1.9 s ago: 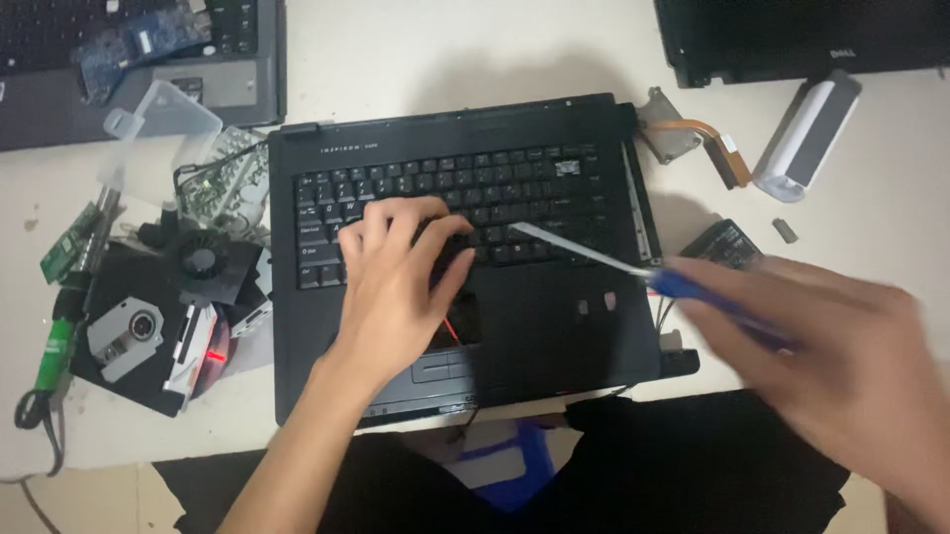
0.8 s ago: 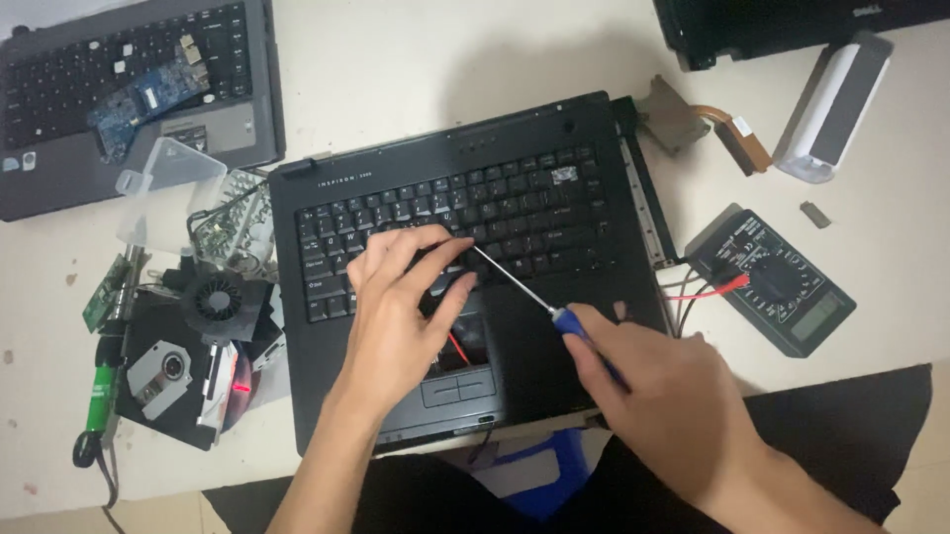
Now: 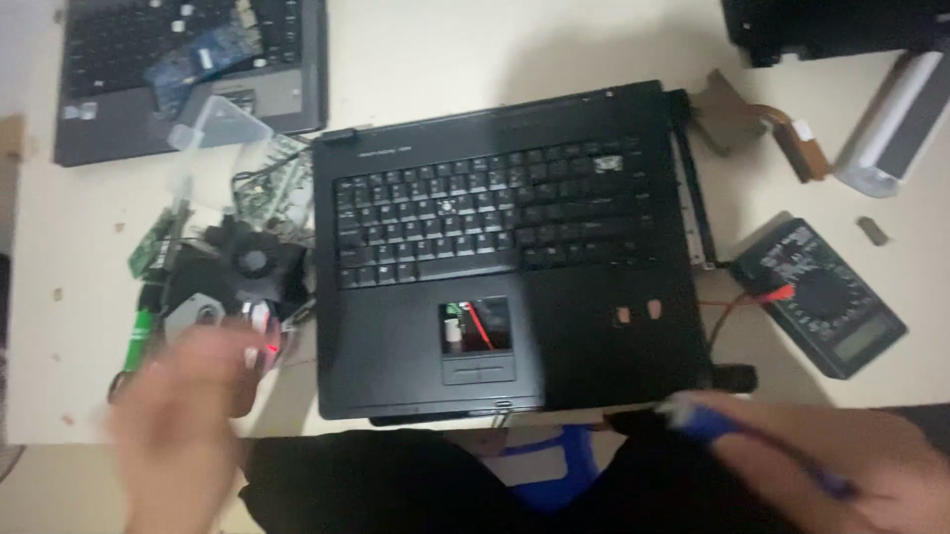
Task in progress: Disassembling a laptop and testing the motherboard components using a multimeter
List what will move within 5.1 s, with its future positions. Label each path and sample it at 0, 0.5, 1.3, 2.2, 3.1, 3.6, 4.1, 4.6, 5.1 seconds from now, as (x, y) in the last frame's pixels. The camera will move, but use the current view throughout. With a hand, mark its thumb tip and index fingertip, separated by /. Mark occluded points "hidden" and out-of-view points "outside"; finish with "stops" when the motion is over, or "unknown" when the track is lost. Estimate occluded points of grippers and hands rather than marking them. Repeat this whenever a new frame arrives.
blue-handled screwdriver: (675, 414) (421, 428) (419, 425) (437, 410) (462, 389) (453, 387) (467, 375) (482, 390) (578, 348)
left hand: (218, 333)/(268, 342) (239, 327)/(276, 346) (227, 349)/(282, 375) (321, 334)/(362, 377) (364, 315)/(396, 294) (389, 329)/(418, 325) (428, 329)/(460, 333) (385, 299)/(430, 317) (444, 299)/(489, 297)
right hand: (734, 449)/(684, 388) (466, 465)/(438, 416) (469, 456)/(456, 405) (469, 448)/(464, 402) (496, 422)/(491, 388) (481, 421)/(480, 398) (478, 408)/(490, 385) (493, 418)/(511, 385) (621, 372)/(618, 339)

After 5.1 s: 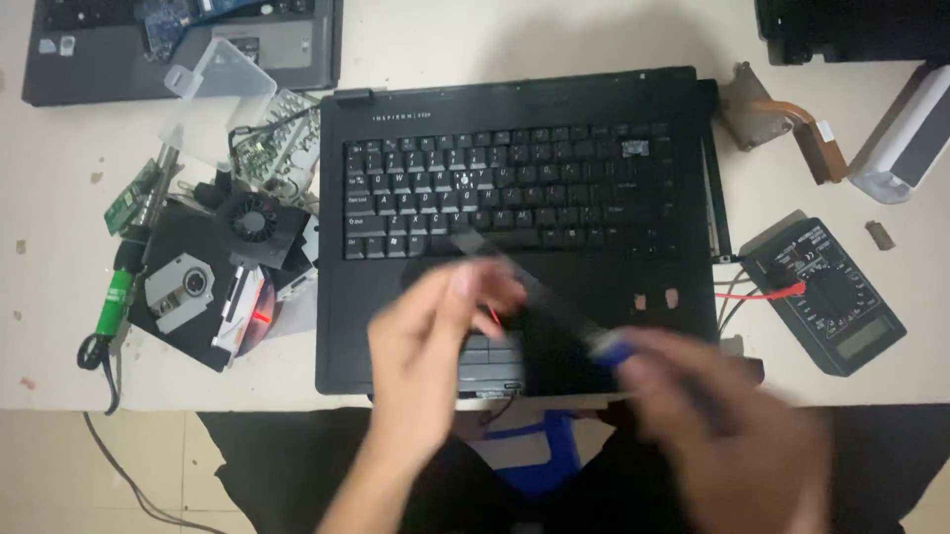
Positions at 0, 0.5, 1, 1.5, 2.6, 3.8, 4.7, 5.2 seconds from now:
blue-handled screwdriver: (591, 337) (659, 263) (651, 231) (659, 267) (645, 263) (645, 294) (639, 301) (661, 300)
left hand: (469, 277)/(511, 279) (516, 230)/(521, 209) (515, 232)/(523, 217) (521, 232)/(523, 211) (516, 236)/(527, 204) (514, 238)/(515, 226) (531, 262)/(524, 220) (547, 228)/(545, 196)
right hand: (635, 364)/(631, 330) (687, 291)/(680, 254) (683, 258)/(663, 218) (693, 307)/(681, 274) (677, 302)/(664, 254) (663, 327)/(662, 288) (659, 334)/(662, 303) (678, 336)/(683, 308)

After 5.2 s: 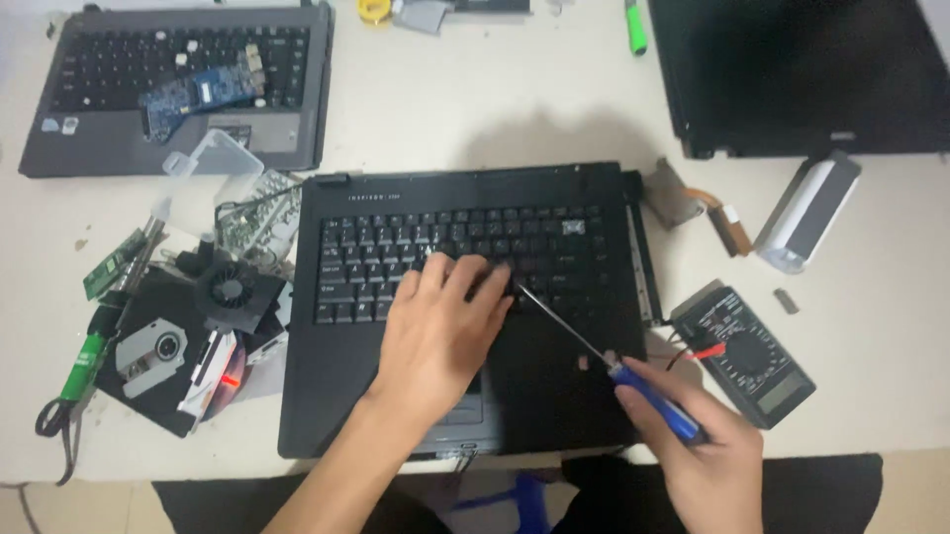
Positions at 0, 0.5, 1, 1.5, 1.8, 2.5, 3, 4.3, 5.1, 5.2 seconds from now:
left hand: (505, 297)/(502, 270) (498, 278)/(492, 280) (477, 280)/(484, 267) (481, 270)/(487, 270) (490, 297)/(493, 268) (468, 311)/(477, 281) (476, 298)/(473, 288) (487, 295)/(467, 303) (480, 324)/(480, 288) (482, 323)/(484, 286)
right hand: (623, 395)/(627, 370) (629, 391)/(638, 366) (611, 390)/(617, 364) stops

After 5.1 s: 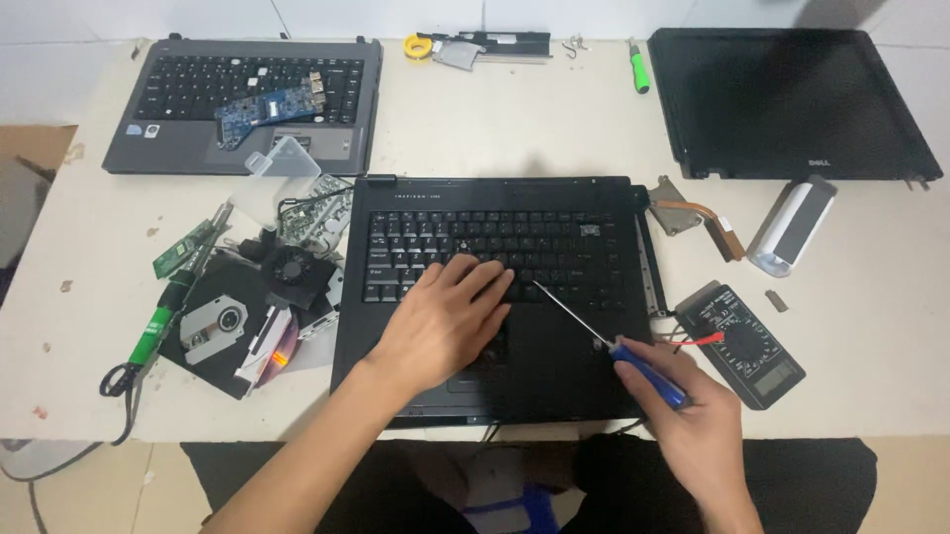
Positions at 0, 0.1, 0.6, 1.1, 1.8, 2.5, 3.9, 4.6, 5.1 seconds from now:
blue-handled screwdriver: (609, 344) (609, 345) (607, 343) (608, 342) (614, 339) (608, 315) (588, 247) stops
right hand: (624, 372)/(624, 345) (624, 372)/(624, 345) (624, 372)/(623, 344) (621, 367)/(622, 343) (626, 363)/(628, 339) (627, 323)/(622, 314) (599, 249)/(600, 242) (551, 229)/(556, 229) (606, 248)/(616, 245)

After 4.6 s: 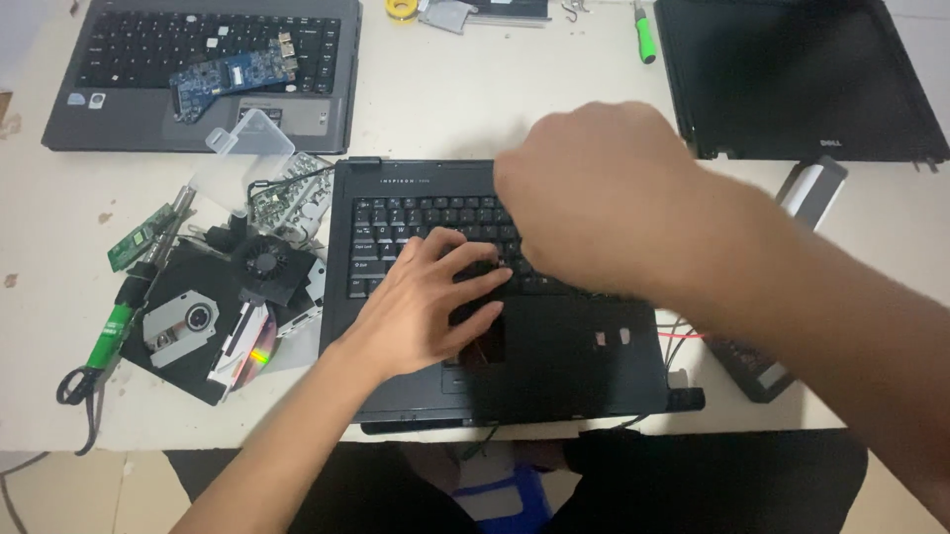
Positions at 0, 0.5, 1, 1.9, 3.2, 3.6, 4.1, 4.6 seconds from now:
blue-handled screwdriver: (596, 239) (599, 240) (578, 261) (609, 277) (613, 296) (608, 291) (600, 292) (602, 299)
left hand: (501, 305)/(510, 276) (495, 299)/(495, 270) (497, 300)/(502, 275) (495, 298)/(501, 267) (494, 306)/(511, 264) (494, 301)/(503, 253) (492, 299)/(506, 256) (491, 297)/(510, 271)
right hand: (553, 219)/(558, 219) (613, 240)/(622, 236) (586, 270)/(595, 259) (624, 279)/(623, 286) (629, 283)/(652, 336) (624, 278)/(630, 330) (609, 284)/(656, 348) (619, 290)/(627, 337)

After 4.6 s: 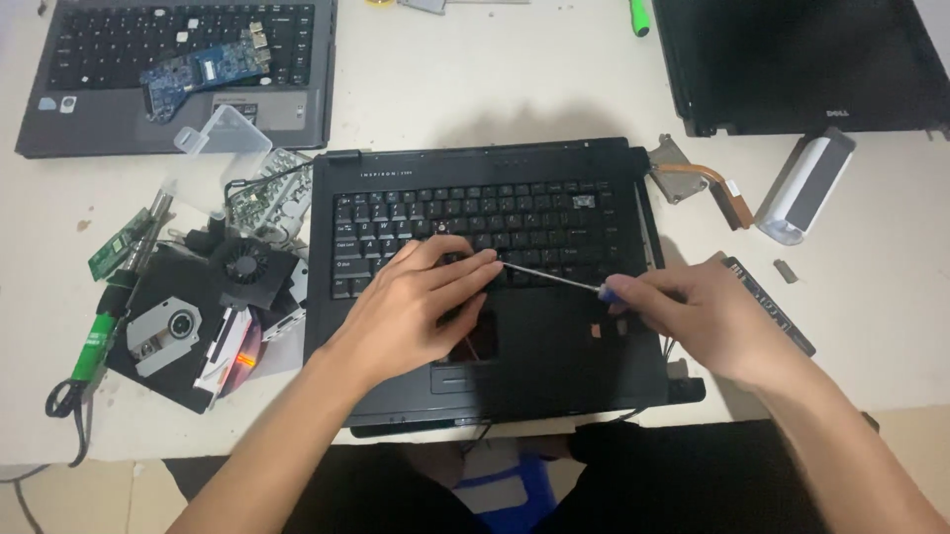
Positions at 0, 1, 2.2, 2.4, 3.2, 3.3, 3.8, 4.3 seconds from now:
blue-handled screwdriver: (600, 291) (644, 300) (620, 296) (584, 300) (574, 306) (574, 305) (580, 306) (589, 305)
left hand: (482, 294)/(501, 266) (475, 300)/(496, 272) (495, 320)/(482, 262) (465, 321)/(455, 258) (367, 225)/(349, 201) (344, 214)/(315, 186) (331, 183)/(319, 191) (306, 169)/(317, 172)
right hand: (617, 281)/(627, 329) (667, 294)/(670, 345) (647, 297)/(660, 362) (611, 307)/(609, 350) (599, 316)/(590, 320) (600, 318)/(592, 320) (607, 318)/(597, 323) (620, 316)/(607, 321)

